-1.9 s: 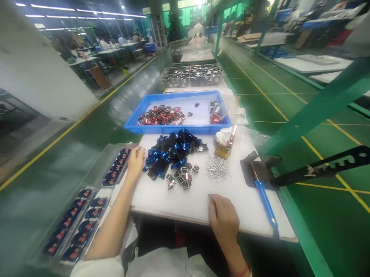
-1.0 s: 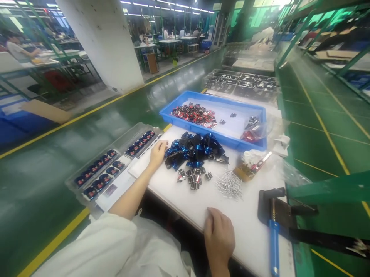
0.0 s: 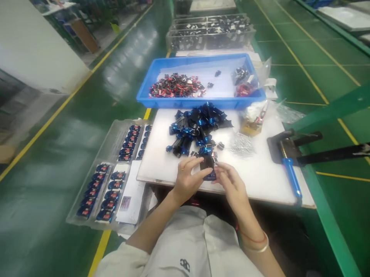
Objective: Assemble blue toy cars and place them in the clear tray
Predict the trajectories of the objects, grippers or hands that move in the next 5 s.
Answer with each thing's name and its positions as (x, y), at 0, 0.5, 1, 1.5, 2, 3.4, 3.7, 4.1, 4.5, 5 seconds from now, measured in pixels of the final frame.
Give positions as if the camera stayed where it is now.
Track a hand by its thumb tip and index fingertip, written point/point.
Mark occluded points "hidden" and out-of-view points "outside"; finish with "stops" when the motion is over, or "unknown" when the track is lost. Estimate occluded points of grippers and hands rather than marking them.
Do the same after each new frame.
blue and black toy car body: (208, 167) (215, 171) (217, 167) (218, 164) (218, 166) stops
thin metal axle pin: hidden hidden hidden hidden (249, 155) (219, 175) hidden hidden hidden hidden
left hand: (199, 170)/(209, 170) (204, 177)/(211, 169) (214, 173)/(210, 159) (214, 166)/(213, 156) (214, 168)/(211, 154) (214, 175)/(216, 159) stops
right hand: (222, 171)/(217, 164) (225, 169)/(222, 171) (226, 171)/(224, 173) (255, 162)/(251, 162) (250, 159)/(248, 162) (227, 181)/(218, 176) stops

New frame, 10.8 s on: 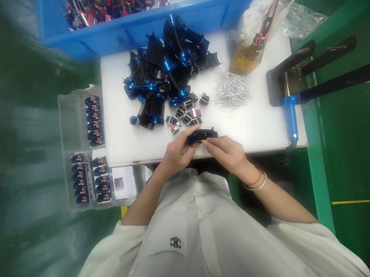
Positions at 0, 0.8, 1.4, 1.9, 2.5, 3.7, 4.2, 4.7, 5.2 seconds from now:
blue and black toy car body: (202, 136) (199, 136) (204, 158) (202, 159) (195, 139) (197, 135) stops
blue-handled soldering iron: (290, 104) (290, 104) (290, 104) (290, 104) (295, 103) (244, 156) (241, 157) (240, 157) (274, 147)
left hand: (195, 145)/(198, 126) (199, 144)/(194, 126) (202, 163)/(204, 160) (200, 165)/(201, 162) (196, 139)/(192, 136) (196, 134)/(196, 135) stops
right hand: (210, 146)/(201, 143) (208, 145)/(202, 146) (216, 161)/(211, 161) (209, 161)/(207, 161) (308, 112)/(297, 108) (250, 171)/(243, 160) (246, 174)/(241, 159) (243, 174)/(240, 162) (272, 161)/(268, 170)

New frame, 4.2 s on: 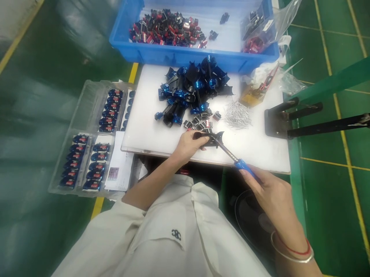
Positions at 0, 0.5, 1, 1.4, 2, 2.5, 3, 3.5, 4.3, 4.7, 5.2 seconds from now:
blue and black toy car body: (209, 139) (209, 140) (209, 140) (223, 156) (223, 152) (206, 145) (178, 142) (186, 146) (196, 147) (204, 147) (208, 148)
blue-handled soldering iron: (240, 165) (240, 164) (268, 160) (249, 142) (252, 141) (239, 140) (219, 124) (225, 138) (236, 141) (226, 147) (230, 150)
small red and black car part: hidden hidden hidden hidden hidden hidden hidden hidden (220, 144) (210, 149) (211, 151)
left hand: (208, 138)/(208, 139) (209, 138)/(208, 139) (209, 139)/(208, 138) (216, 160)/(221, 161) (213, 162)/(221, 152) (206, 149)/(200, 136) (175, 145)/(171, 133) (184, 149)/(180, 136) (195, 150)/(192, 135) (201, 153)/(202, 138) (204, 156)/(208, 141)
right hand: (246, 172)/(240, 167) (244, 171)/(239, 168) (266, 166)/(262, 176) (242, 146)/(237, 151) (240, 149)/(239, 147) (226, 146)/(227, 147) (210, 130)/(211, 130) (224, 141)/(221, 141) (222, 146)/(222, 145) (213, 149)/(212, 148) (214, 150)/(215, 150)

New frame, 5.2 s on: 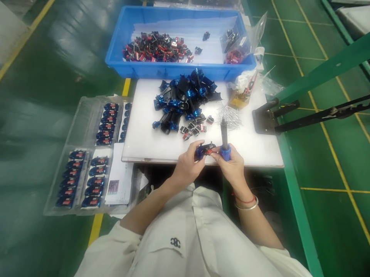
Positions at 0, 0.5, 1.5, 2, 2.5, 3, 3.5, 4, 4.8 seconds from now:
blue and black toy car body: (205, 150) (206, 151) (203, 155) (202, 143) (207, 145) (209, 145) (212, 140) (213, 142) (211, 136)
blue-handled soldering iron: (225, 150) (227, 150) (217, 144) (228, 141) (232, 139) (233, 135) (244, 135) (238, 134) (247, 163)
left hand: (202, 158)/(205, 143) (207, 159)/(207, 144) (201, 159)/(203, 151) (206, 146)/(201, 138) (209, 144)/(205, 144) (212, 148)/(208, 143) (215, 143)/(210, 138) (216, 146)/(212, 140) (213, 137)/(208, 132)
right hand: (211, 151)/(212, 151) (212, 152)/(213, 151) (206, 155)/(204, 157) (217, 147)/(212, 145) (218, 144)/(217, 146) (220, 141)/(219, 143) (230, 141)/(229, 139) (225, 140)/(226, 140) (252, 168)/(245, 174)

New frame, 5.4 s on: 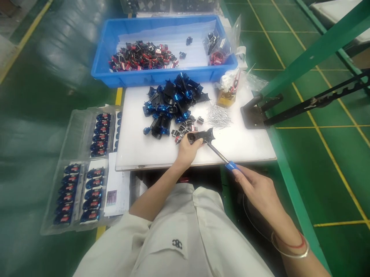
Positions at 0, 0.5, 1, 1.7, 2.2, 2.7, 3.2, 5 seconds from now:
blue and black toy car body: (201, 137) (202, 137) (201, 137) (201, 137) (201, 137) (210, 146) (215, 158) (69, 153)
blue-handled soldering iron: (231, 165) (231, 165) (236, 164) (233, 163) (240, 162) (233, 136) (231, 136) hidden
left hand: (202, 139)/(198, 134) (202, 139)/(199, 134) (202, 139)/(198, 134) (203, 139)/(198, 134) (202, 139)/(198, 133) (209, 150)/(207, 139) (207, 161)/(221, 151) (63, 157)/(61, 155)
right hand: (235, 170)/(229, 168) (235, 169)/(228, 168) (241, 168)/(234, 165) (237, 166)/(230, 163) (247, 166)/(239, 168) (232, 139)/(227, 146) (222, 144)/(218, 142) unknown

